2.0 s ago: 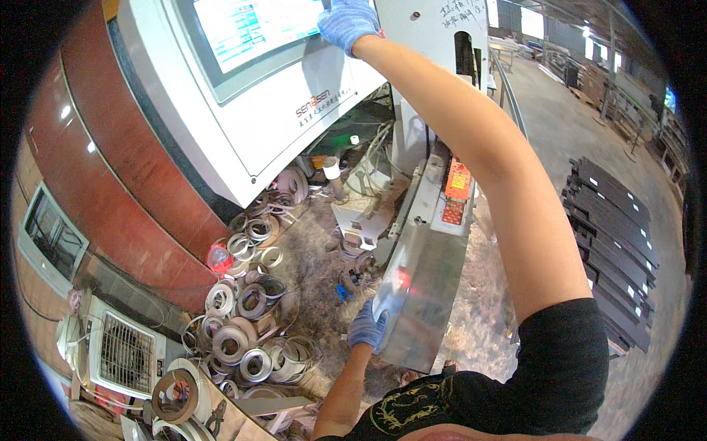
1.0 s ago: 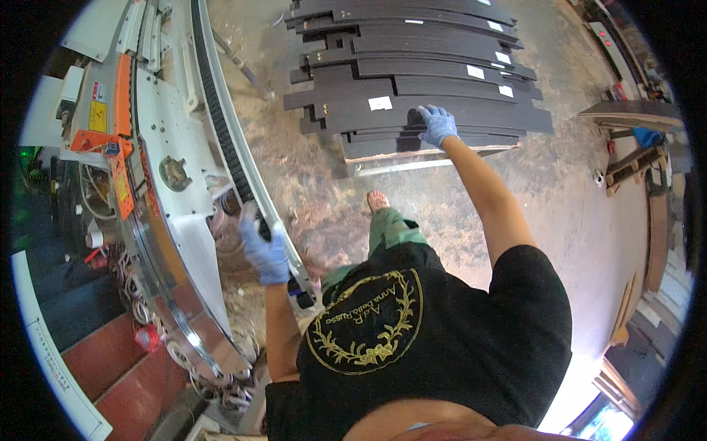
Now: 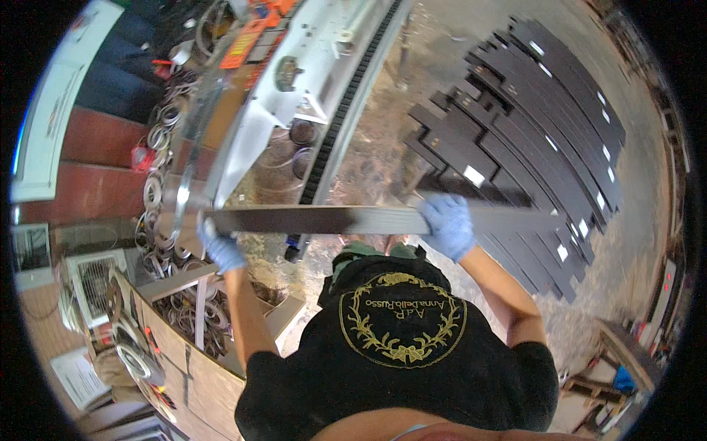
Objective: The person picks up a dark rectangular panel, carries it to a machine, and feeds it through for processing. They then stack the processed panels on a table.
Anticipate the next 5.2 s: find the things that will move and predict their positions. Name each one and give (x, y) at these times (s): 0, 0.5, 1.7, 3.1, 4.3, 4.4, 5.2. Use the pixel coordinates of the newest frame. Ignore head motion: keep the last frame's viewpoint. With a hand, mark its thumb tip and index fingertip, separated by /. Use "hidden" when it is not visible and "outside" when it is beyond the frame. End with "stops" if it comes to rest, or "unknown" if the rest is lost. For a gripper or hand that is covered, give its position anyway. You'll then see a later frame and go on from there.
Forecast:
long narrow dark panel: (376, 220) (210, 202) (204, 138) hidden hidden hidden hidden
short dark panel with white label: (536, 171) (536, 171) (536, 171) (531, 190) (226, 127) (220, 128) (217, 104)
left hand: (209, 222)/(204, 212) (191, 336)/(187, 333) (200, 239)/(172, 243) (374, 162)/(354, 133) (218, 193)/(200, 180) (214, 185)/(198, 175) (209, 149)/(196, 144)
right hand: (420, 234)/(415, 205) (216, 222)/(197, 213) (248, 126)/(245, 109) (522, 210)/(537, 196) (352, 183)/(352, 154) (357, 189)/(360, 161) (379, 201)/(386, 181)

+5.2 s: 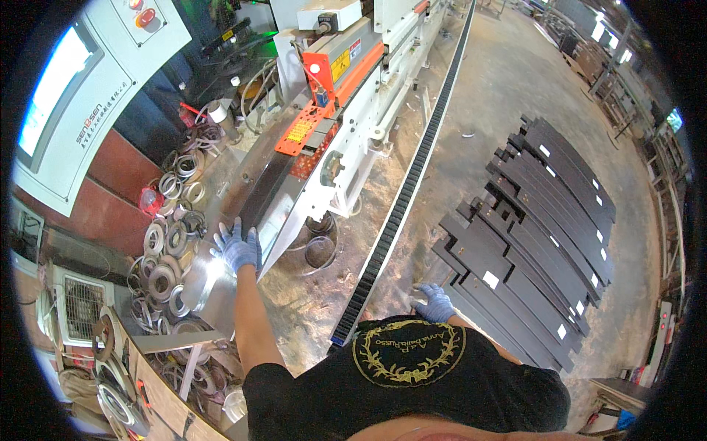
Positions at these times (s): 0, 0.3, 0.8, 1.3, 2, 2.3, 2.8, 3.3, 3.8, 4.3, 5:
short dark panel with white label: (266, 185) (270, 182) (275, 178) (282, 174) hidden hidden hidden hidden hidden hidden hidden
medium dark panel with white label: (546, 256) (546, 256) (546, 256) (546, 256) (554, 273) (550, 273) (481, 289) (280, 239) (263, 210) (262, 199) (262, 196)
right hand: (412, 305)/(417, 287) (407, 305)/(411, 288) (404, 306)/(408, 290) (408, 306)/(413, 290) (510, 255)/(521, 233) (504, 255)/(509, 235) (432, 297)/(440, 267) (410, 296)/(420, 270) (405, 303)/(414, 282) (408, 303)/(415, 283) (403, 302)/(408, 282)

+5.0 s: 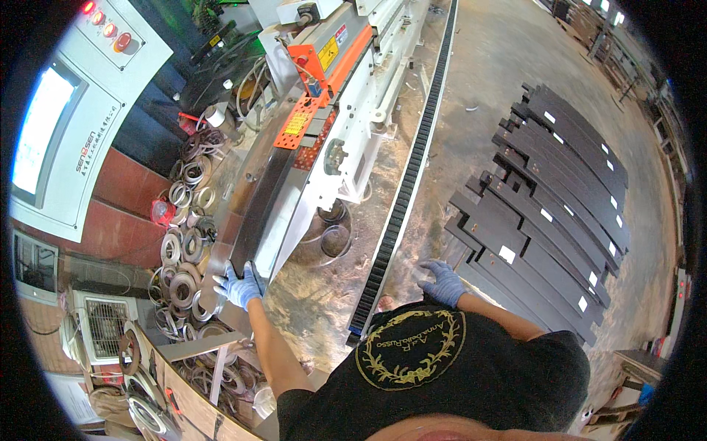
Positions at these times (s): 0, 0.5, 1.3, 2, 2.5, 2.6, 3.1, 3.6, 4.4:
medium dark panel with white label: (266, 193) (283, 170) hidden hidden hidden hidden hidden hidden hidden
long narrow dark panel with white label: (555, 235) (555, 235) (564, 237) (549, 283) (364, 253) (328, 253) (259, 245) (241, 240) (239, 244)
left hand: (247, 266)/(226, 262) (255, 237)/(232, 237) (379, 258)/(366, 241) (418, 281)/(420, 259) (279, 349)/(268, 343) (272, 364)/(257, 356) (243, 358)/(223, 350) (230, 342)/(209, 333) (226, 341)/(209, 336)
right hand: (419, 285)/(422, 264) (426, 284)/(432, 264) (512, 209)/(513, 191) (451, 286)/(455, 259) (431, 266)/(438, 239) (414, 268)/(417, 242) (374, 275)/(373, 249) (266, 257)/(263, 224) (267, 250)/(263, 215)

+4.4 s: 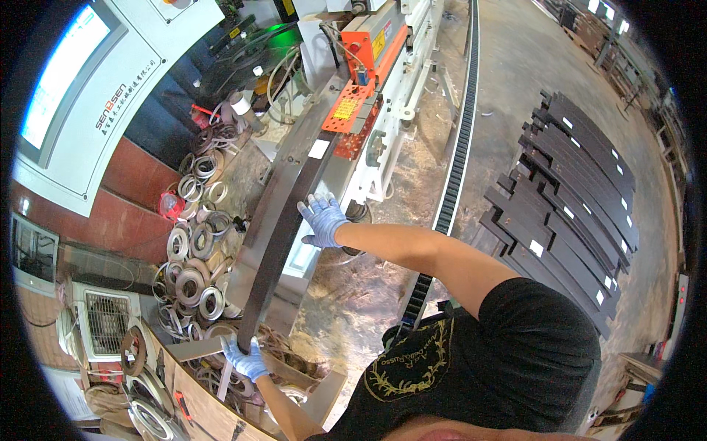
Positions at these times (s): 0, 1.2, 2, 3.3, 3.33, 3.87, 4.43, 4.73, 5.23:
long narrow dark panel with white label: (284, 229) (305, 191) hidden hidden hidden hidden hidden hidden hidden
wide dark panel with white label: (577, 243) (577, 243) (585, 247) (317, 246) (312, 243) (318, 203) (332, 167) (342, 167) (332, 160)
left hand: (250, 340)/(229, 335) (263, 305)/(242, 300) (395, 246)/(377, 230) (260, 337)/(267, 326) (258, 336)/(265, 325) (293, 276)/(265, 264) (291, 239)/(265, 234) (293, 236)/(267, 238) (290, 228)/(264, 223)
right hand: (306, 240)/(302, 203) (318, 202)/(319, 167) (544, 236)/(552, 219) (454, 265)/(455, 237) (454, 266)/(455, 239) (462, 275)/(467, 249) (475, 269)/(482, 247) (475, 264)/(480, 243) (479, 266)/(486, 246)

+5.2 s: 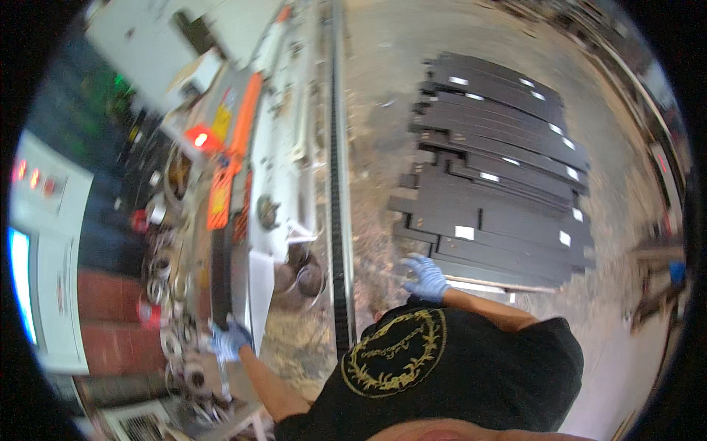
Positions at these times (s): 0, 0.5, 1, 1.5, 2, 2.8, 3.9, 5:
long slim dark panel with white end label: (516, 245) (516, 245) (516, 245) (508, 256) (469, 271) (254, 343) (221, 321) (220, 283)
left hand: (228, 320)/(208, 324) (227, 298)/(205, 304) (294, 274)/(270, 266) (377, 279)/(359, 261) (387, 289)/(393, 266) outside (252, 423)/(236, 427) (242, 379)/(222, 383)
right hand: (399, 285)/(401, 261) (410, 277)/(412, 253) (460, 261)/(458, 227) (460, 263)/(459, 239) (468, 288)/(462, 263) (271, 335)/(248, 331) unknown

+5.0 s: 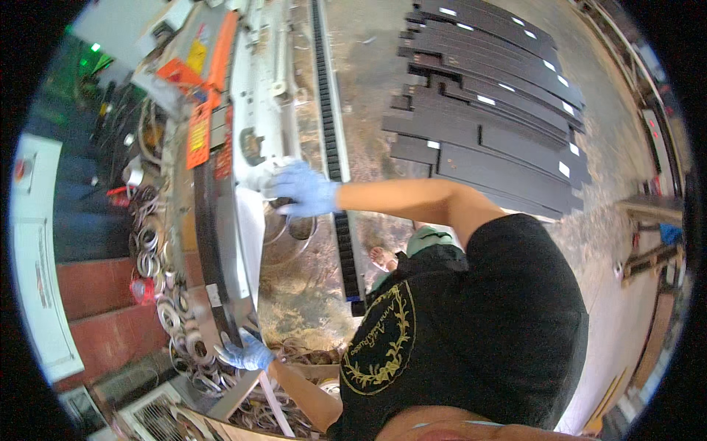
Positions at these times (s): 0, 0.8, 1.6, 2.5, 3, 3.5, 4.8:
long slim dark panel with white end label: (207, 220) (204, 158) hidden hidden hidden hidden hidden
broad dark panel with white label: (528, 150) (513, 158) (238, 240) (208, 227) (205, 205) (204, 197) (207, 176)
left hand: (240, 331)/(219, 339) (371, 210)/(355, 196) (249, 326)/(249, 309) (230, 276)/(213, 283) (224, 249)/(206, 256) (221, 245)/(204, 252) (213, 229)/(199, 237)
right hand: (284, 209)/(271, 191) (469, 177)/(466, 143) (390, 218)/(381, 192) (396, 217)/(391, 191) (403, 211)/(400, 187) (401, 214)/(398, 190) (415, 209)/(416, 187)

